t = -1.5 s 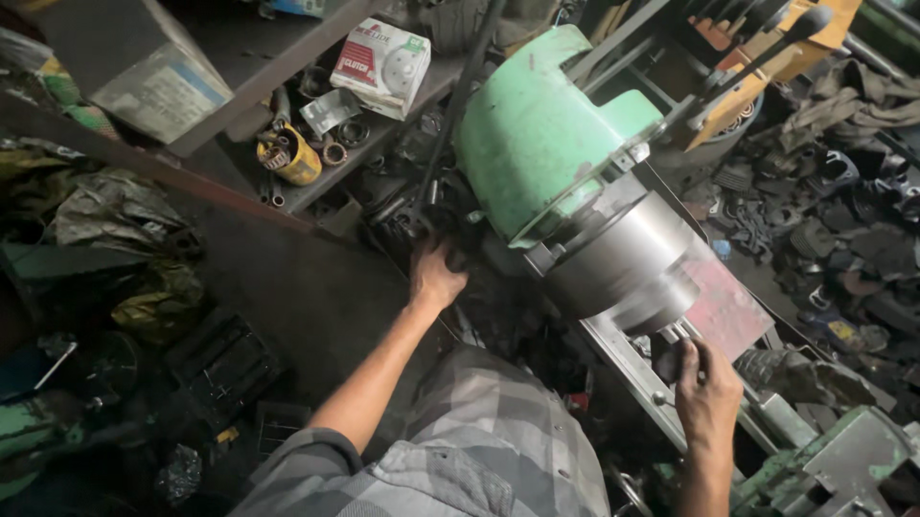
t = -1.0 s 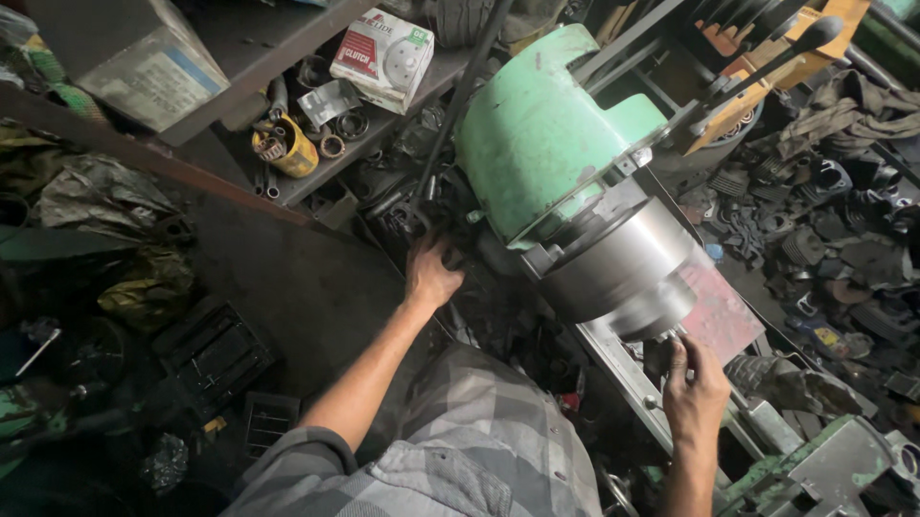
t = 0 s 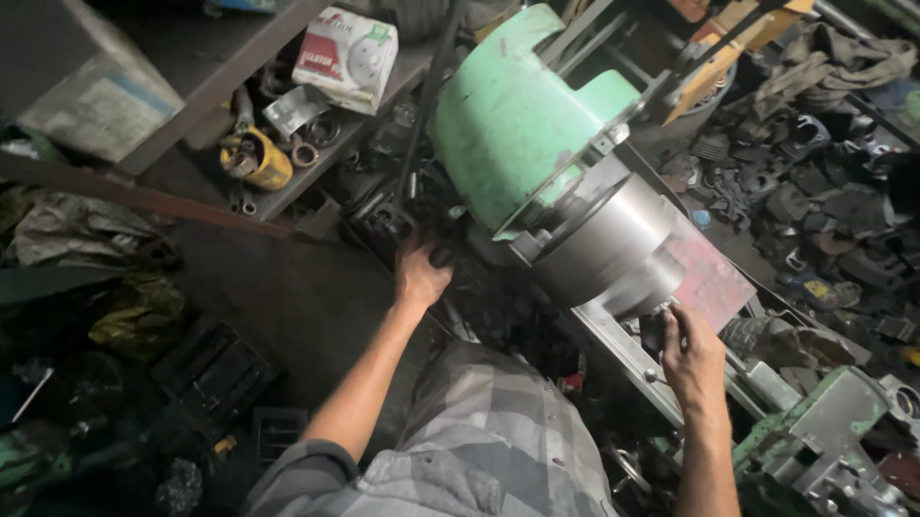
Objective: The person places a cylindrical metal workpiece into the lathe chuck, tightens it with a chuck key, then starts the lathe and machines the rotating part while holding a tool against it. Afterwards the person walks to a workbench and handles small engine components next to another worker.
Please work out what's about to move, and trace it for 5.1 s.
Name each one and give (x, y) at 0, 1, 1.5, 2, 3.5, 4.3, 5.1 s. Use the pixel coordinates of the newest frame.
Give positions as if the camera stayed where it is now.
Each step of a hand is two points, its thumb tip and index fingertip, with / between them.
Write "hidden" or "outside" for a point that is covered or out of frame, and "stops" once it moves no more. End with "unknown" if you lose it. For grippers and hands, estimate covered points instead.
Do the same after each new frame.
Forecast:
left hand: (450, 258)/(443, 237) (454, 256)/(441, 227) (452, 255)/(437, 219) (447, 260)/(442, 225) (446, 261)/(431, 225) (443, 261)/(434, 228) (443, 261)/(439, 241)

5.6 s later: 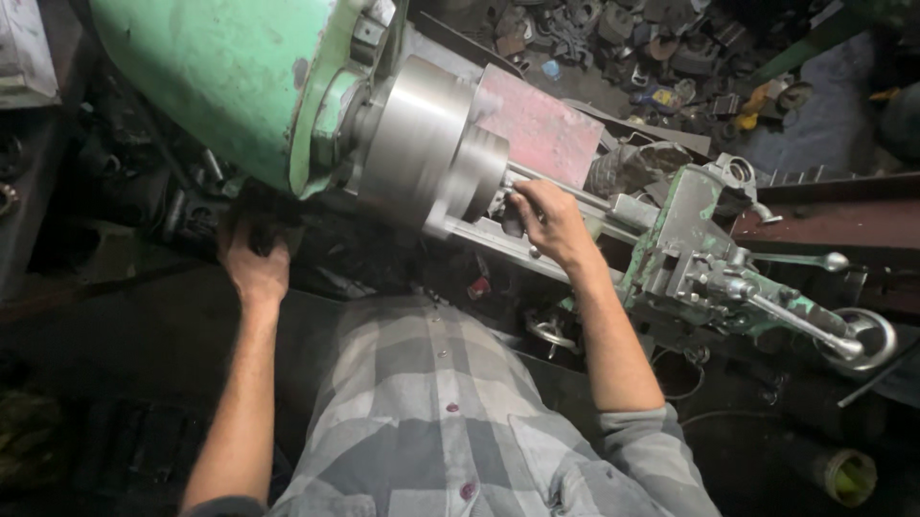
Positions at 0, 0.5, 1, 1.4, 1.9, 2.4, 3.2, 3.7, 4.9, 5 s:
right hand: (512, 199)/(514, 187) (511, 199)/(514, 185) (512, 201)/(513, 189) (512, 200)/(515, 187) (515, 202)/(517, 190) (528, 205)/(530, 192) (509, 199)/(512, 190) (532, 210)/(536, 198) (516, 201)/(518, 191) (528, 212)/(529, 202)

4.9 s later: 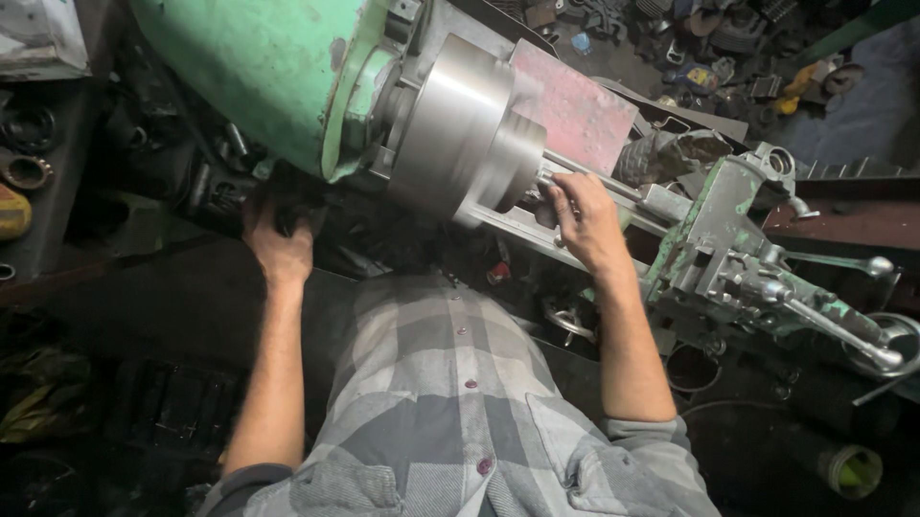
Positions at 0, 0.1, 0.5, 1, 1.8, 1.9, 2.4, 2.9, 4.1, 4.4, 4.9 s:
small dark piece of emery cloth: (546, 208) (559, 215) (548, 208) (541, 201) (545, 205) (546, 205) (556, 205) (536, 201) (537, 200) (538, 199) (549, 231)
right hand: (551, 192)/(554, 181) (562, 203)/(564, 193) (551, 186)/(556, 178) (546, 186)/(550, 173) (545, 190)/(547, 176) (546, 190)/(550, 176) (555, 195)/(558, 182) (538, 188)/(542, 176) (539, 188)/(544, 176) (541, 188)/(544, 177) (545, 222)/(549, 210)

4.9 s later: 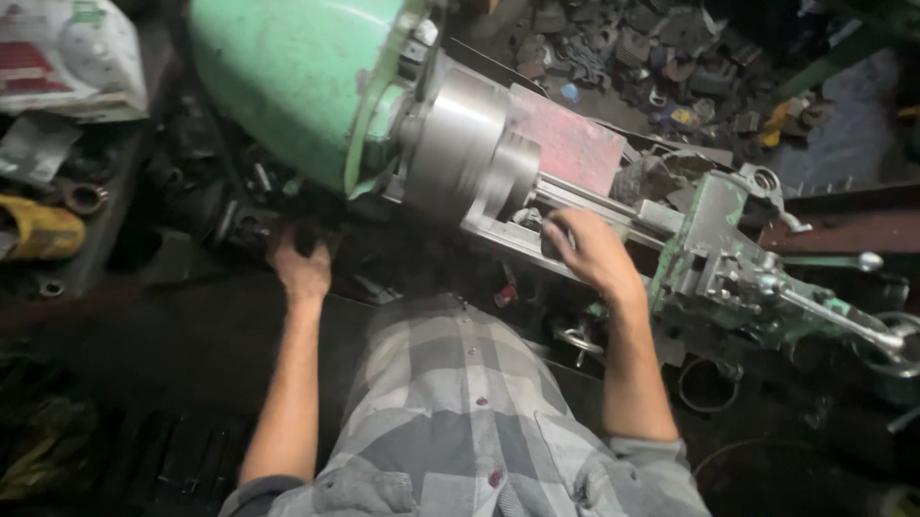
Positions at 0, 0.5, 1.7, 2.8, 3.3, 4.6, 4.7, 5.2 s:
small dark piece of emery cloth: (553, 240) (459, 282) hidden hidden hidden hidden hidden hidden
green-backed sandpaper sheet: (618, 238) (618, 238) (608, 244) (575, 255) (565, 220) (532, 212) (533, 211) (539, 215)
left hand: (320, 235)/(306, 216) (456, 280)/(456, 270) (343, 260)/(297, 237) (343, 238)/(295, 212) (343, 236)/(295, 211) (346, 233)/(301, 209) stops
right hand: (549, 231)/(551, 220) (468, 281)/(463, 272) (626, 247)/(633, 228) (588, 262)/(606, 237) (587, 225)/(580, 215) (537, 197)/(541, 180) stops

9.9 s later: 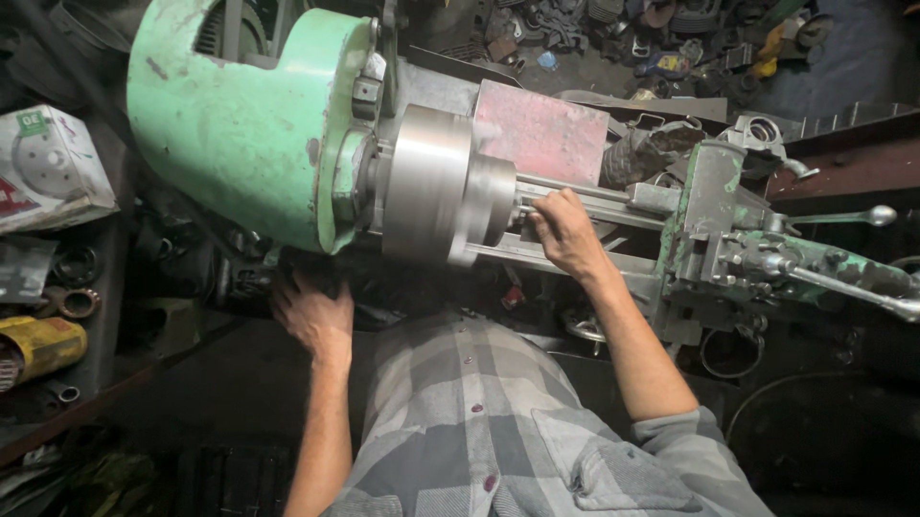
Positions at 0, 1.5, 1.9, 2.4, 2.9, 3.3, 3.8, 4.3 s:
green-backed sandpaper sheet: (529, 225) (547, 226) (529, 227) (523, 224) (521, 223) (525, 224) (558, 230) (605, 248)
right hand: (532, 216)/(532, 205) (546, 225)/(548, 214) (530, 219)/(531, 205) (523, 218)/(524, 204) (521, 218)/(520, 204) (525, 217)/(525, 204) (561, 222)/(563, 212) (598, 251)/(606, 231)

